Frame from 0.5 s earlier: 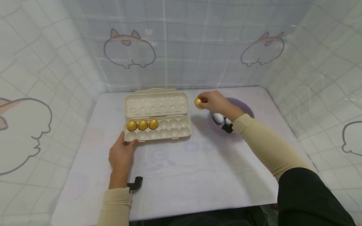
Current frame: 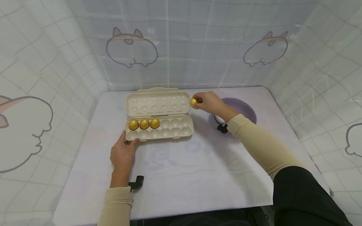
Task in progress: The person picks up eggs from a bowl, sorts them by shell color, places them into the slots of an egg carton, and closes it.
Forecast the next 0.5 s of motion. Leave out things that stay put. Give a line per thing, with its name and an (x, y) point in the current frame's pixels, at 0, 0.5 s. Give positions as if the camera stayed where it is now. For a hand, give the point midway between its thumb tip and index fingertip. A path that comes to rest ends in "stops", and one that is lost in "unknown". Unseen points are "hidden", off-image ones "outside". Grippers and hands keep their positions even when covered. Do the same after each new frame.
gold egg: (194, 102) (186, 104)
right hand: (188, 103) (179, 103)

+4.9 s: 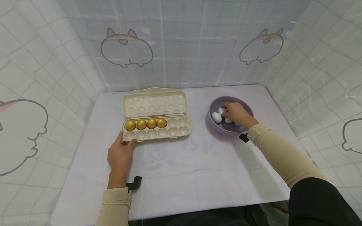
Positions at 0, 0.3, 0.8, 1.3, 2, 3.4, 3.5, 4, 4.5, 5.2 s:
white egg: (222, 111) (221, 112) (221, 111) (220, 104) (209, 99) (182, 102) (181, 102) (174, 105) (168, 107) (160, 110)
right hand: (218, 111) (216, 111) (216, 111) (216, 103) (203, 98) (177, 101) (175, 101) (168, 104) (162, 106) (155, 110)

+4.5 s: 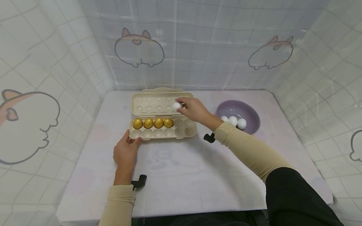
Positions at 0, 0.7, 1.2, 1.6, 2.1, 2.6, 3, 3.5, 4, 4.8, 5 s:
white egg: (177, 107) (170, 109) (165, 111) (160, 114) (154, 118) (149, 122) (145, 126) (140, 131) (135, 133) stops
right hand: (171, 106) (164, 109) (158, 111) (154, 113) (147, 118) (142, 122) (138, 126) (134, 130) (132, 133) (137, 127) (146, 122)

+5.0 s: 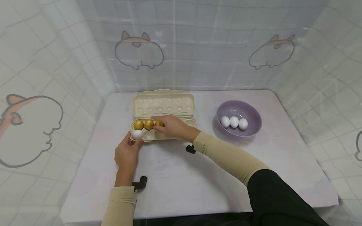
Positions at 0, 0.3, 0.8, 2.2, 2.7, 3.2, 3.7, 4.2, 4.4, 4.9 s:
white egg: (243, 124) (243, 124) hidden (247, 126) (247, 125) (244, 119) (236, 109) (226, 105) (222, 105) (211, 104)
right hand: (146, 123) (168, 111) (199, 101) (238, 123) (241, 127) (239, 118) (230, 108) (220, 104) (216, 104) (204, 103)

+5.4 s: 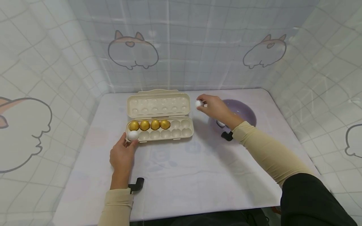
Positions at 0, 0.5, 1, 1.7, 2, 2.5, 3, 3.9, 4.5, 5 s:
white egg: (199, 104) (193, 105) (186, 106) (177, 109) (174, 110) (168, 114) (162, 118) (149, 127) (144, 133) (144, 135)
right hand: (192, 105) (186, 105) (179, 106) (169, 111) (166, 111) (160, 114) (154, 118) (140, 127) (135, 134) (136, 137)

